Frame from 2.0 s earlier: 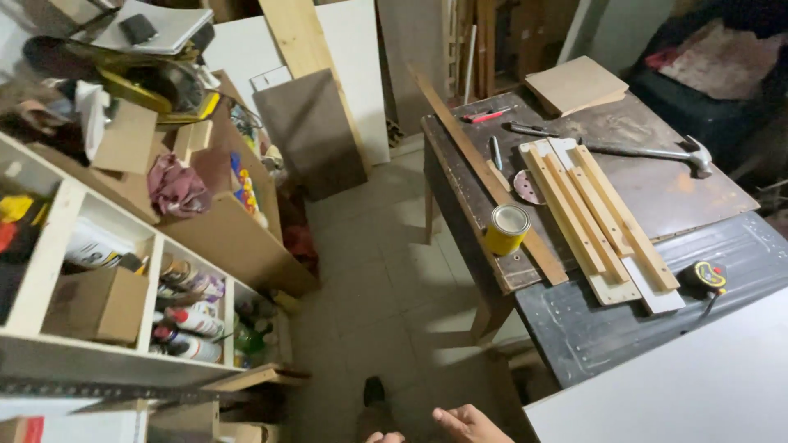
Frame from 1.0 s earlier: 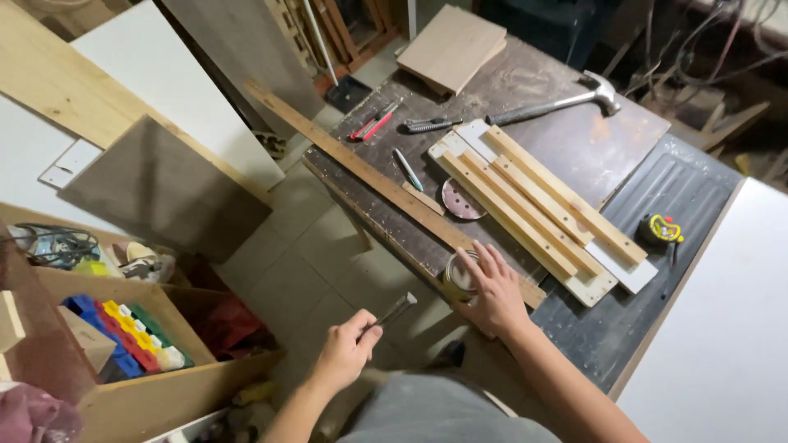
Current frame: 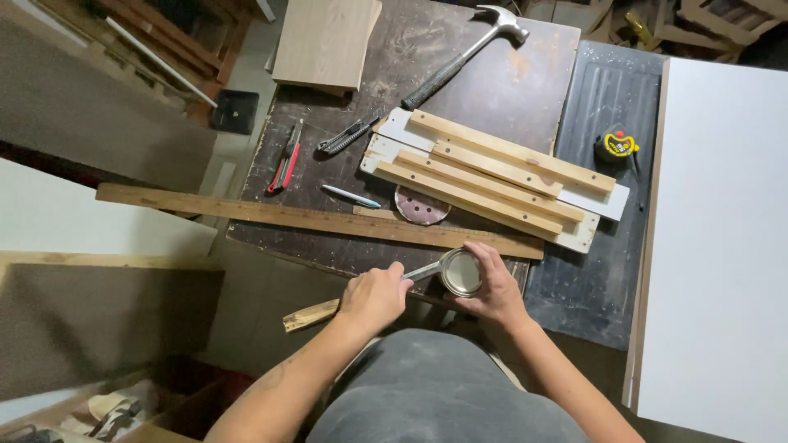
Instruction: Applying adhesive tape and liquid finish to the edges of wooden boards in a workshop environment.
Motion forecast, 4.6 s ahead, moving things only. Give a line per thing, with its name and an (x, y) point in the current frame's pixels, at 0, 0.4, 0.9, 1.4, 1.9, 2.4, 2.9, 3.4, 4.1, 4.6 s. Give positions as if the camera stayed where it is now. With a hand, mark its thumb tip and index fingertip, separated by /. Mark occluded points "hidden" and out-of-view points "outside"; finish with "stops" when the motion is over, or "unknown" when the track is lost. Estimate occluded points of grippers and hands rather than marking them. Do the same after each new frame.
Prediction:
round metal can lid: (463, 272) (462, 272) (459, 271) (460, 270) (460, 271) (462, 269) (462, 271) (461, 271) (458, 275) (453, 285)
wooden-handled chisel: (366, 295) (369, 300) (372, 303) (370, 300) (376, 292) (390, 288) (369, 280) (386, 274) (393, 246) (429, 175)
left hand: (407, 282)/(396, 282) (415, 285)/(399, 283) (423, 282)/(399, 289) (426, 280)/(405, 285) (421, 278)/(404, 291) (415, 275)/(407, 290) (422, 270)/(402, 278) (423, 270)/(401, 288) (417, 236)/(402, 256) (465, 175)/(465, 174)
right hand: (451, 302)/(466, 244) (445, 297)/(466, 243) (446, 296)/(467, 243) (444, 293)/(466, 242) (445, 294)/(466, 243) (447, 291)/(468, 241) (448, 294)/(467, 243) (447, 294)/(466, 245) (451, 291)/(453, 257) (441, 294)/(444, 262)

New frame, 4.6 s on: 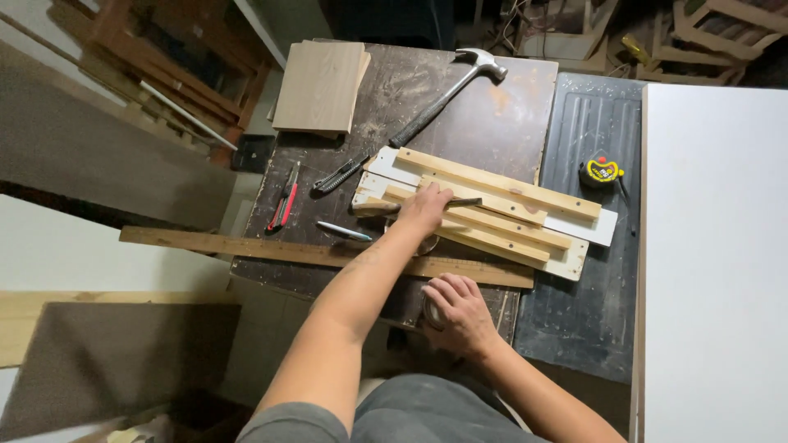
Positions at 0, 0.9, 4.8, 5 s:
small yellow tin can: (435, 313) (446, 313) hidden (482, 306)
round metal can lid: (436, 313) (447, 314) hidden (481, 305)
wooden-handled chisel: (416, 206) (435, 199) stops
long wooden ruler: (326, 255) (319, 257) (41, 343) (103, 327)
left hand: (450, 204)/(451, 202) (366, 278)/(376, 253) (166, 329)/(157, 336) (242, 318)/(238, 317)
right hand: (425, 322)/(425, 290) (444, 336)/(441, 296) unknown

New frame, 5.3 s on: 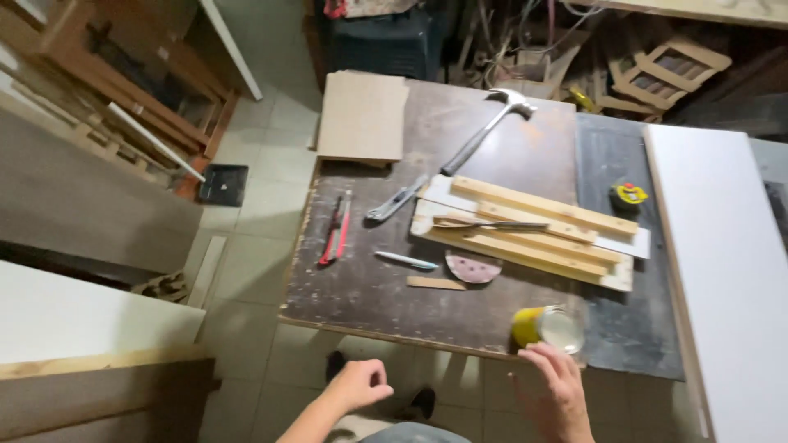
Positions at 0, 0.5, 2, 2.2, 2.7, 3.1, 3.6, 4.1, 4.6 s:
round metal can lid: (561, 330) (552, 338) (550, 329) (551, 328) (552, 328) (551, 333) (557, 332) (586, 337) (614, 320)
left hand: (386, 389)/(380, 386) (518, 382)/(526, 330) (535, 338)/(535, 303) (540, 347)/(529, 309) (547, 350)/(531, 306) (550, 350)/(538, 301) (552, 351)/(539, 304) (552, 349)/(541, 305) (545, 350)/(536, 301)
right hand: (512, 374)/(519, 351) (533, 355)/(536, 320) (528, 334)/(535, 319) (531, 331)/(539, 324) (534, 331)/(545, 323) (542, 351)/(536, 308) (547, 352)/(546, 313) (565, 355)/(572, 316) (630, 323)/(608, 301)

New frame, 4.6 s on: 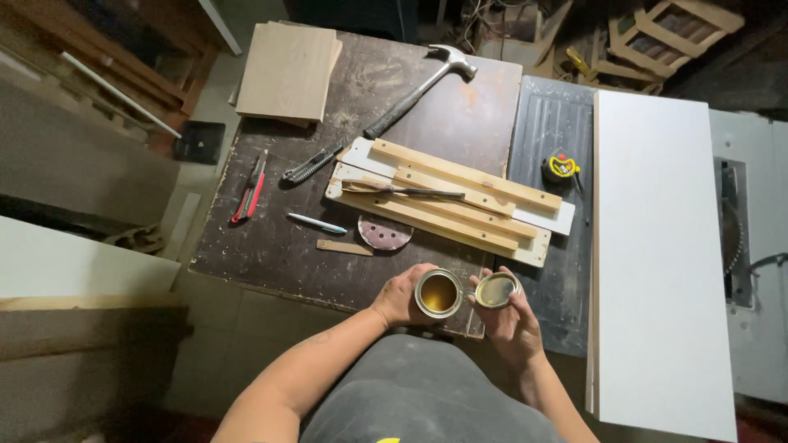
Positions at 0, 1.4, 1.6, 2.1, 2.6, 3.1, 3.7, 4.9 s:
small yellow tin can: (437, 294) (429, 249) stops
grey-brown laminated board: (287, 71) (287, 71) (287, 71) (288, 67) (293, 70) (296, 30) (484, 192) (441, 229)
left hand: (438, 316)/(437, 268) (300, 209)/(296, 207) (275, 160)/(271, 163) (269, 106)/(272, 115) (269, 95)/(270, 110) (267, 79)/(261, 80) (425, 171)/(426, 159) (361, 227)/(378, 228)
right hand: (511, 293)/(501, 271) (523, 295)/(512, 303) (522, 301)/(521, 313) (517, 349)/(509, 354) (500, 361)/(495, 362) (511, 326)/(516, 322) (523, 222)/(534, 210) (525, 225)/(512, 231)

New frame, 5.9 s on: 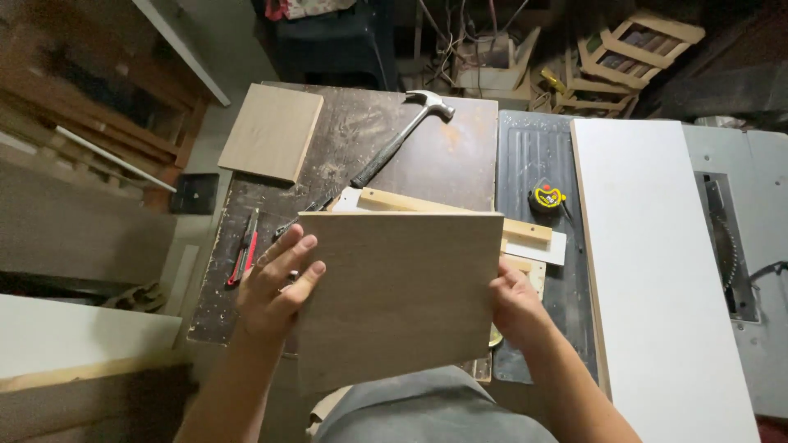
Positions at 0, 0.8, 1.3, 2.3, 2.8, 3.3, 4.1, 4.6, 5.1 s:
grey-brown laminated board: (399, 295) (485, 243) (470, 237) stops
grey-brown laminated board: (272, 132) (272, 132) (272, 132) (272, 132) (276, 129) (239, 110) (254, 303) (272, 285) (289, 261)
left hand: (319, 262)/(327, 261) (429, 233)/(424, 211) (420, 232)/(415, 212) (275, 199)/(259, 199) (250, 156)/(244, 171) (183, 131)/(177, 139) (199, 406)/(199, 415) (208, 388)/(212, 387) (379, 375)/(345, 298)
right hand: (496, 269)/(476, 250) (532, 264)/(539, 253) (517, 256)/(522, 252) (583, 313)/(598, 297) unknown

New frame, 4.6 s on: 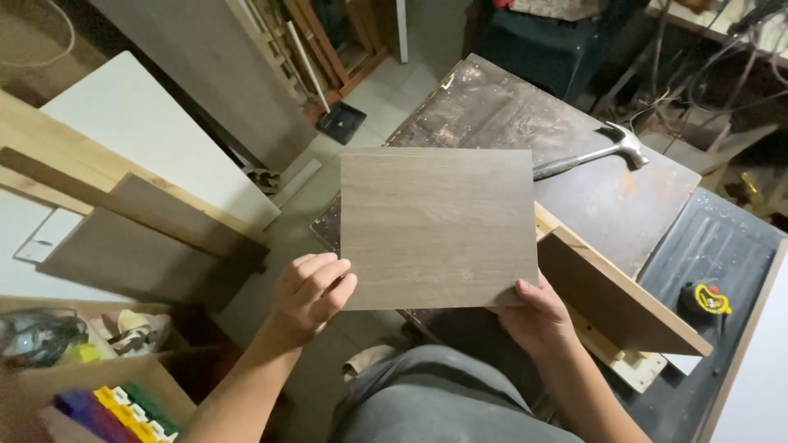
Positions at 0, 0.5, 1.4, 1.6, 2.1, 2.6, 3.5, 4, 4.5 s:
grey-brown laminated board: (438, 228) (447, 217) (442, 226) (445, 233) (470, 300) (502, 280) (513, 248) (488, 236) (455, 249)
left hand: (355, 277)/(358, 279) (476, 357)/(492, 275) (415, 296)/(414, 254) (370, 258)/(339, 221) (380, 260)/(383, 258) (428, 240)/(430, 241) (492, 232)/(479, 180) (581, 303)/(603, 241) (501, 298)/(511, 221)
right hand: (517, 282)/(510, 249) (511, 285)/(512, 248) (505, 286)/(496, 257) (507, 294)/(499, 263) (537, 293)/(525, 269) (574, 280)/(566, 273) (570, 303)/(587, 301) (566, 301)/(578, 299) (539, 309)/(559, 287)

